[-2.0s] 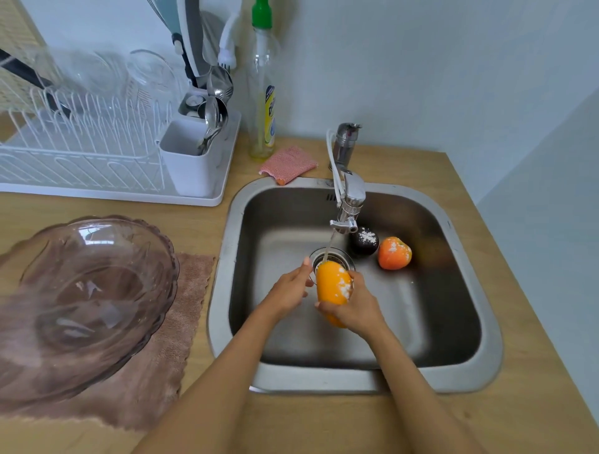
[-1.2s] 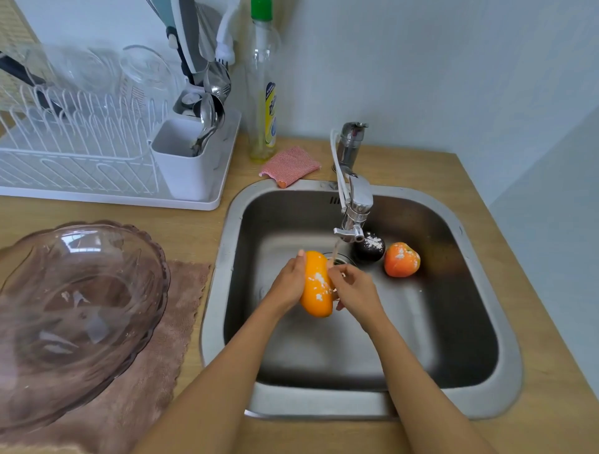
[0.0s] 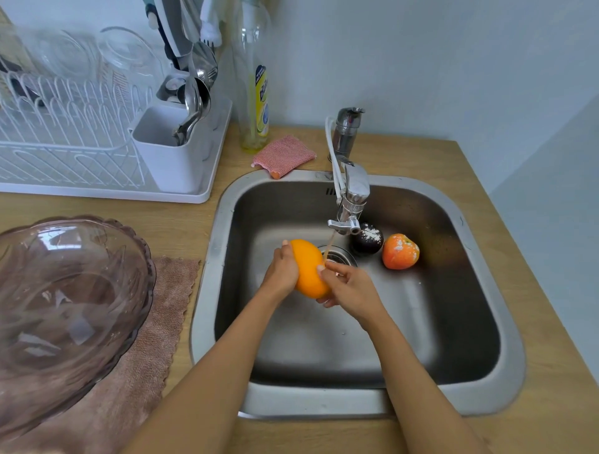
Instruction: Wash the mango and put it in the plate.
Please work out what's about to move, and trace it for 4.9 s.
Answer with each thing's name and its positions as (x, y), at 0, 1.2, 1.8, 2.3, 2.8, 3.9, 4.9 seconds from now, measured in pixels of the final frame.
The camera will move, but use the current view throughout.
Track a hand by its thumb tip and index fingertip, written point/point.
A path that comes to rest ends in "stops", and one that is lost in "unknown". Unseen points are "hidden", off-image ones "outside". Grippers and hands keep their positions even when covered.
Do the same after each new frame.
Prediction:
yellow mango: (310, 269) (314, 273) (328, 264) (316, 278) (313, 268) (310, 266) (319, 272)
left hand: (285, 240)/(282, 245) (297, 239)/(300, 239) (334, 266)/(309, 235) (301, 238)/(302, 245) (298, 239)/(296, 247) (298, 239)/(303, 247) (310, 247)/(313, 243)
right hand: (320, 266)/(320, 261) (332, 253)/(318, 258) (344, 254)/(328, 259) (331, 264)/(329, 251) (331, 260)/(328, 242) (324, 260)/(322, 234) (333, 249)/(324, 252)

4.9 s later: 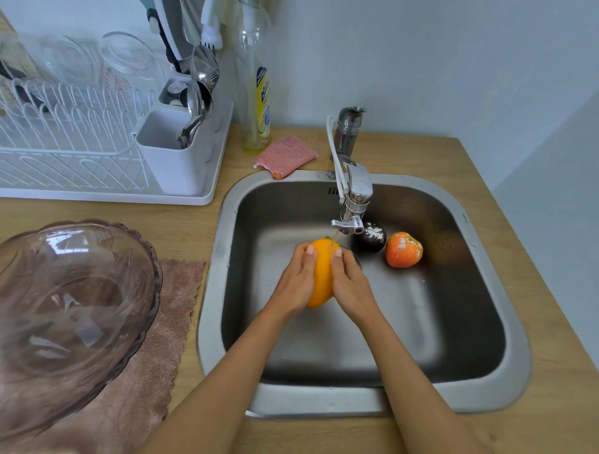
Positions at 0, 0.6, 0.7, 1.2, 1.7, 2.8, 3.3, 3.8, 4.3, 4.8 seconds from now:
yellow mango: (323, 271) (320, 280) (320, 281) (335, 275) (326, 274) (322, 270) (326, 286) (315, 307) (315, 313) (288, 274)
left hand: (314, 247)/(316, 242) (317, 243)/(315, 261) (315, 243)/(316, 261) (335, 259)/(326, 241) (325, 257)/(318, 254) (307, 247)/(310, 253) (322, 265)/(319, 255) (300, 279)/(302, 280) (298, 288)/(293, 287) (261, 260)/(258, 258)
right hand: (337, 248)/(328, 252) (327, 266)/(328, 245) (328, 266)/(330, 245) (358, 248)/(349, 255) (345, 246)/(336, 252) (340, 251)/(340, 256) (348, 250)/(334, 275) (328, 293)/(325, 293) (327, 298)/(324, 297) (300, 283)/(305, 263)

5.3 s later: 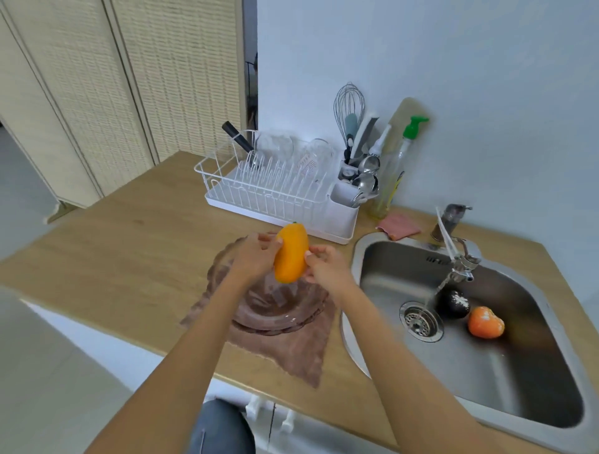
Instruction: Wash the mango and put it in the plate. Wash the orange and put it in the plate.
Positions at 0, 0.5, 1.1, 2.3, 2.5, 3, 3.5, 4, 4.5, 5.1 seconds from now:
yellow mango: (291, 253) (253, 275) stops
orange-red round fruit: (485, 323) (485, 323) (485, 323) (487, 320) (486, 319) (500, 331) (437, 342) (411, 321) stops
left hand: (283, 237)/(273, 240) (242, 265)/(236, 259) (272, 238)/(264, 240) (396, 359)/(390, 324) (401, 359)/(390, 324) (401, 361)/(391, 325) (405, 325)/(393, 326) (410, 298)/(402, 306) (415, 295)/(412, 301) (415, 300)/(409, 305)
right hand: (306, 251)/(309, 249) (266, 270)/(269, 265) (298, 251)/(296, 252) (472, 320)/(509, 330) (467, 317)/(508, 325) (483, 328)/(521, 339) (424, 351)/(450, 335) (420, 322)/(424, 309) (430, 299)/(426, 309) (434, 305)/(426, 317)

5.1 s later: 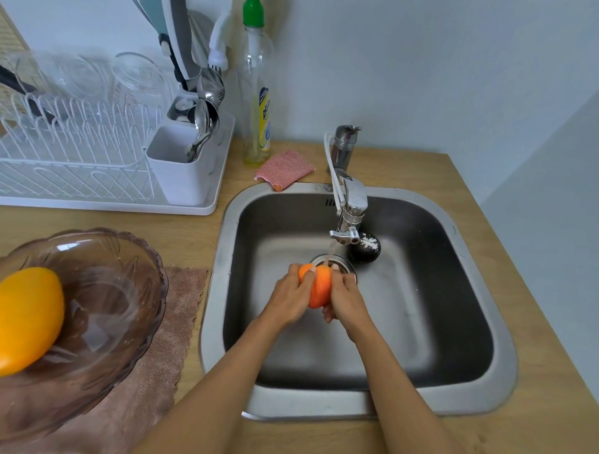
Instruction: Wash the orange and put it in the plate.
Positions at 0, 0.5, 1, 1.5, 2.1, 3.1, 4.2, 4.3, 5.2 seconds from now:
left hand: (311, 265)/(309, 269) (320, 267)/(321, 264) (319, 263)/(318, 262) (304, 258)/(303, 268) (319, 269)/(321, 252) (303, 251)/(310, 276) (315, 266)/(320, 275) (313, 263)/(318, 275) (311, 260)/(317, 305)
right hand: (334, 265)/(328, 280) (341, 272)/(330, 278) (336, 263)/(328, 264) (315, 286)/(328, 257) (337, 268)/(321, 282) (318, 276)/(322, 255) (339, 262)/(326, 268) (333, 266)/(322, 264) (322, 279)/(317, 264)

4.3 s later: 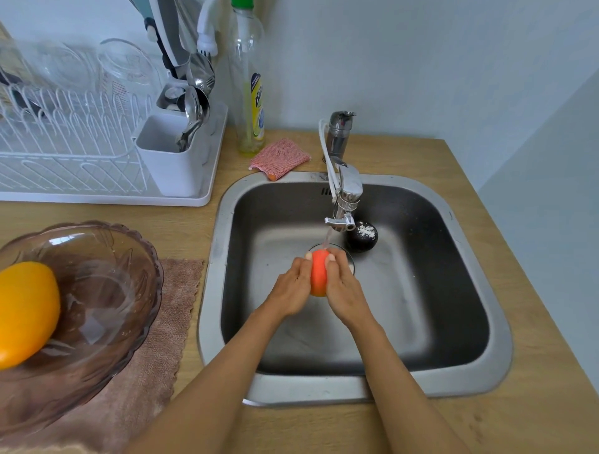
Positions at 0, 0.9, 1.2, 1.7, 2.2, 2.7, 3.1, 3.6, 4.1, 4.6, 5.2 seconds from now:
orange-red round fruit: (319, 272) (312, 280) (322, 273) (320, 272) (320, 272) (318, 278) (316, 282) (323, 276) (311, 294) (311, 297) (314, 293)
left hand: (310, 251)/(315, 264) (307, 249)/(314, 294) (320, 262)/(317, 260) (316, 261)/(314, 254) (312, 254)/(315, 250) (312, 262)/(309, 267) (308, 256)/(306, 264) (314, 257)/(312, 254) (295, 273)/(300, 272) (290, 280)/(296, 283) (287, 279)/(292, 279)
right hand: (330, 255)/(319, 253) (319, 268)/(314, 253) (338, 260)/(326, 262) (328, 264)/(329, 255) (334, 257)/(323, 257) (328, 274)/(328, 251) (328, 272)/(323, 254) (341, 264)/(335, 257) (331, 282)/(317, 276) (325, 299)/(321, 286) (338, 281)/(332, 289)

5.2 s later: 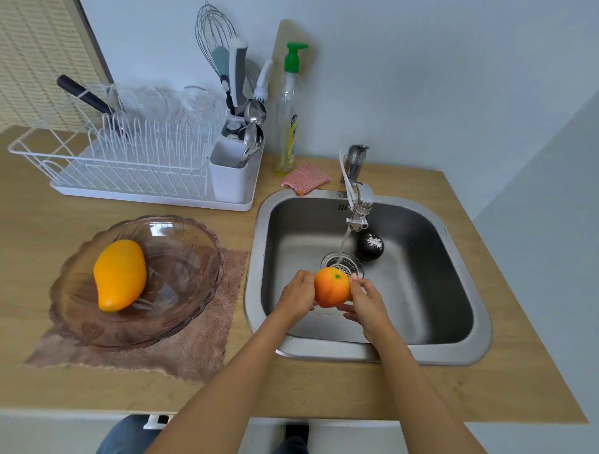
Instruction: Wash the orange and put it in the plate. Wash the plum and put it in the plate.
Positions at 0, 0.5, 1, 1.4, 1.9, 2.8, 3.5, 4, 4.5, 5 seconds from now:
orange-red round fruit: (331, 286) (304, 256) (183, 236) (175, 244) (174, 243) (168, 246) stops
dark purple plum: (371, 246) (371, 246) (371, 246) (371, 246) (371, 246) (371, 246) (373, 246) (382, 267) (349, 282) (330, 274)
left hand: (312, 270)/(315, 273) (281, 248)/(283, 245) (152, 246)/(159, 240) (156, 257)/(146, 238) (157, 246)/(143, 225) (318, 300)/(306, 274) (319, 303)/(311, 276) (318, 305)/(310, 276) (322, 272)/(319, 279) (317, 255)/(322, 261)
right hand: (352, 275)/(347, 283) (318, 259)/(316, 248) (187, 232)/(196, 222) (180, 238)/(190, 229) (180, 235)/(191, 227) (381, 273)/(378, 274) (354, 249)/(380, 243) (365, 270)/(390, 262) (336, 294)/(356, 271) (343, 266)/(336, 262)

